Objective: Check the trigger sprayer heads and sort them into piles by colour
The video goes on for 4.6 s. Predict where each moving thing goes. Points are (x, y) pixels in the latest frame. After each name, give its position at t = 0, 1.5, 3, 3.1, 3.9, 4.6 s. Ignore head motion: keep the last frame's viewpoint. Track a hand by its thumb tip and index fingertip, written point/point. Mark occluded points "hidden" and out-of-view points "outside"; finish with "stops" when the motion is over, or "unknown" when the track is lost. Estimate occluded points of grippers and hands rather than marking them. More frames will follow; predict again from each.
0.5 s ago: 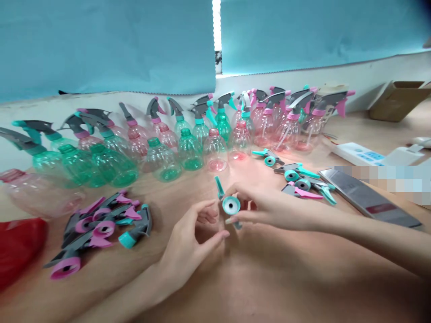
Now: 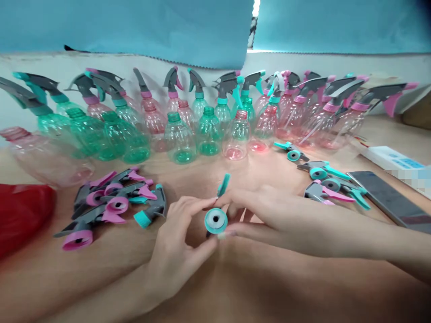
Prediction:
teal and grey trigger sprayer head: (216, 218) (208, 208) (202, 198) (200, 197) (214, 209) (210, 203)
left hand: (221, 228)/(218, 204) (207, 226)/(220, 212) (202, 216)/(211, 195) (202, 214)/(209, 193) (211, 225)/(220, 209) (206, 223)/(216, 203)
right hand: (229, 233)/(221, 222) (229, 219)/(237, 224) (220, 207)/(223, 218) (216, 207)/(219, 216) unknown

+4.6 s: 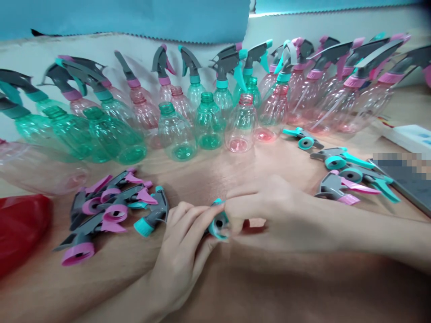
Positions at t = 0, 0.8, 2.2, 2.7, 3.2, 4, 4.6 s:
teal and grey trigger sprayer head: (218, 223) (217, 226) (215, 212) (216, 220) (217, 220) (218, 225) (219, 224)
left hand: (213, 230)/(223, 208) (217, 232)/(224, 219) (214, 220)/(217, 197) (222, 226)/(223, 205) (218, 228)/(224, 205) (221, 230)/(227, 224) (218, 230)/(227, 219)
right hand: (236, 225)/(247, 242) (239, 231)/(238, 232) (233, 211)/(240, 226) (229, 213)/(227, 217) (242, 220)/(247, 238) (232, 220)/(222, 230) (239, 213)/(227, 231)

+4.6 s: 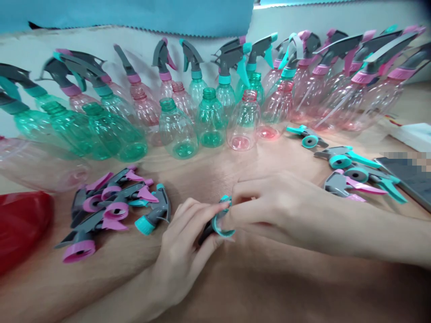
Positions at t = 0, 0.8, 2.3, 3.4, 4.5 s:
teal and grey trigger sprayer head: (221, 223) (224, 228) (235, 242) outside (112, 216)
pink and grey trigger sprayer head: (343, 186) (343, 186) hidden hidden (369, 193)
left hand: (220, 230)/(229, 218) (228, 231)/(232, 236) (240, 254)/(248, 231) outside (274, 212)/(287, 204)
right hand: (242, 213)/(229, 231) (238, 218)/(237, 228) (260, 249)/(255, 259) outside (360, 183)/(342, 172)

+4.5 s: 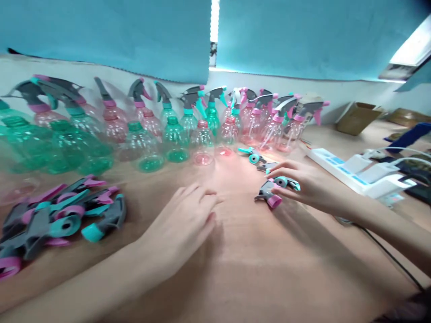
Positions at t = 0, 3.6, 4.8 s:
pink and grey trigger sprayer head: (271, 193) (160, 202) (164, 208)
left hand: (212, 212)/(224, 206) (180, 228)/(186, 218) (182, 232)/(193, 215)

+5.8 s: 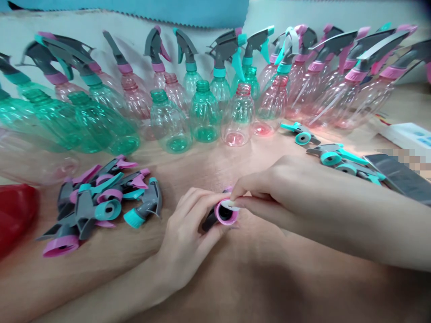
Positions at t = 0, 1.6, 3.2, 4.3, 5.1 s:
pink and grey trigger sprayer head: (223, 213) (221, 211) (219, 211) (92, 210) (137, 180)
left hand: (230, 217)/(231, 205) (226, 216)/(227, 202) (230, 221)/(227, 207) (99, 223)/(99, 192) unknown
right hand: (245, 200)/(265, 213) (244, 219)/(240, 231) unknown

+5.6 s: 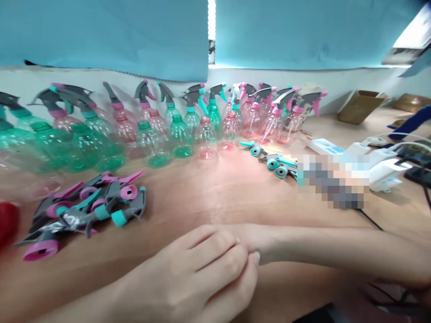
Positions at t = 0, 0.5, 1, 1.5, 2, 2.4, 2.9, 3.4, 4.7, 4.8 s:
teal and grey trigger sprayer head: (255, 150) (255, 150) (253, 148) (247, 160) (225, 179) (222, 188) (230, 202) (192, 189) (184, 195) (186, 198)
teal and grey trigger sprayer head: (273, 162) (273, 162) (276, 164) (279, 166) (255, 179) (248, 163) (251, 160) hidden (240, 157) (240, 157)
teal and grey trigger sprayer head: (287, 171) (287, 171) (287, 178) (288, 198) hidden hidden hidden (260, 163) stops
left hand: (232, 279)/(255, 270) (240, 234)/(249, 232) (237, 198)/(245, 195) (229, 185)/(233, 181) (229, 187)/(231, 172) (228, 198)/(230, 189) (227, 195)/(235, 194) (193, 187)/(196, 187) (187, 200)/(180, 197) (188, 202)/(181, 199)

